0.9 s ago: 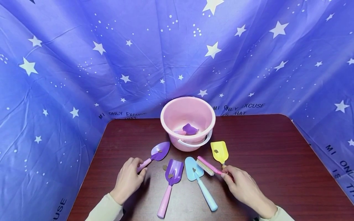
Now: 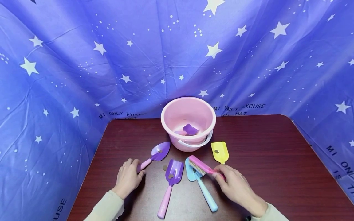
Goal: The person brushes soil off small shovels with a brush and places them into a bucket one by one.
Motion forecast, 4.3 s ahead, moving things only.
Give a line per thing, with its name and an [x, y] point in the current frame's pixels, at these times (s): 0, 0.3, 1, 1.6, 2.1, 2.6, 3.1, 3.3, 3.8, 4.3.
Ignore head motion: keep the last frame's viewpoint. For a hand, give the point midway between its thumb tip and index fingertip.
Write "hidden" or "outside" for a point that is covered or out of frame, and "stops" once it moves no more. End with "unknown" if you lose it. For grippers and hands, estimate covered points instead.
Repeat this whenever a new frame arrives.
pointed purple shovel with pink handle: [154, 157] [154, 157] [154, 157] [153, 157] [152, 157] [149, 159] [146, 161] [146, 161] stops
pink scrub brush: [204, 167] [202, 167] [197, 166] [194, 166] [192, 166] [187, 166] [182, 165] [181, 165] [178, 165] [175, 165]
left hand: [145, 169] [145, 170] [146, 169] [146, 168] [146, 169] [143, 170] [140, 174] [140, 175] [139, 177] [138, 178]
right hand: [219, 175] [217, 174] [212, 174] [209, 173] [205, 173] [201, 173] [196, 171] [195, 171] [192, 171] [188, 171]

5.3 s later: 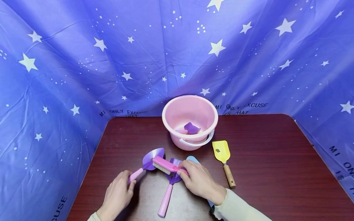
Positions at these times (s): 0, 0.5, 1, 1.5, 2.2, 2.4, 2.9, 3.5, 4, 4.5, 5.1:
pointed purple shovel with pink handle: [145, 167] [145, 167] [145, 169] [145, 170] [144, 172] [144, 173] stops
pink scrub brush: [169, 166] [167, 167] [163, 167] [160, 168] [160, 168] [161, 167] [164, 164] [165, 162] [166, 161] [163, 162] [156, 168]
left hand: [137, 180] [137, 180] [137, 181] [137, 183] [136, 185] [136, 186] stops
right hand: [182, 173] [179, 173] [176, 173] [171, 174] [171, 174] [172, 173] [173, 170] [175, 167] [176, 166] [173, 167] [168, 174]

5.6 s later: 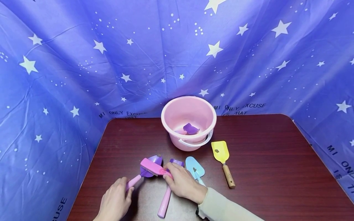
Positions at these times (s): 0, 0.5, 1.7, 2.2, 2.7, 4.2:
pointed purple shovel with pink handle: [143, 174] [142, 176] [140, 177] [138, 174] [136, 172] [140, 169]
pink scrub brush: [157, 169] [161, 166] [168, 158] [168, 156] [170, 155] [160, 174]
right hand: [168, 174] [170, 171] [177, 164] [179, 161] [181, 162] [169, 179]

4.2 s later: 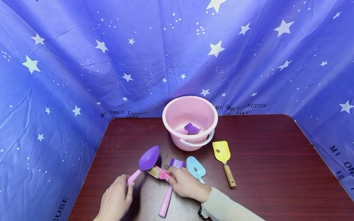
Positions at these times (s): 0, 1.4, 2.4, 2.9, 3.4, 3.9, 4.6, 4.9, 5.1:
pink scrub brush: [161, 174] [165, 168] [171, 161] [172, 159] [170, 164] [163, 173] [168, 166] [171, 163] [172, 161]
right hand: [170, 178] [174, 174] [180, 167] [181, 166] [178, 170] [172, 177] [176, 171] [179, 168] [181, 167]

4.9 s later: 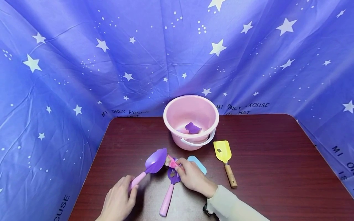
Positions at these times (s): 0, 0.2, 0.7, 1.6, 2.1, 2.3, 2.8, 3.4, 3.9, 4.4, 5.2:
pointed purple shovel with pink handle: [147, 171] [147, 171] [147, 173] [143, 169] [142, 165] [141, 162] [139, 156] [139, 147] [142, 141] [149, 133] [160, 122]
pink scrub brush: [172, 163] [173, 160] [176, 157] [181, 159] [186, 159] [188, 160] [196, 160] [204, 160] [210, 159] [213, 158] [216, 157]
left hand: [139, 185] [139, 186] [138, 187] [134, 183] [133, 178] [132, 175] [131, 169] [130, 160] [133, 153] [139, 145] [151, 133]
right hand: [180, 168] [182, 166] [185, 164] [192, 167] [198, 167] [201, 168] [210, 168] [220, 169] [225, 168] [228, 167] [232, 167]

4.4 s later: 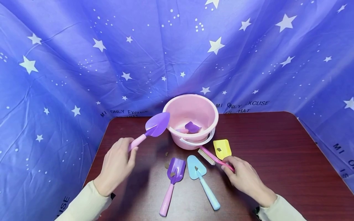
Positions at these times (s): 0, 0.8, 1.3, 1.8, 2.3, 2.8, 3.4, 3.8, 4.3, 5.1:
pointed purple shovel with pink handle: [148, 133] [158, 122] [165, 117] [168, 115] [174, 112] [179, 113] [182, 115] [185, 118] [187, 121] [188, 125]
left hand: [138, 146] [149, 133] [155, 127] [160, 122] [166, 119] [174, 119] [182, 120] [187, 125] [189, 125] [190, 126]

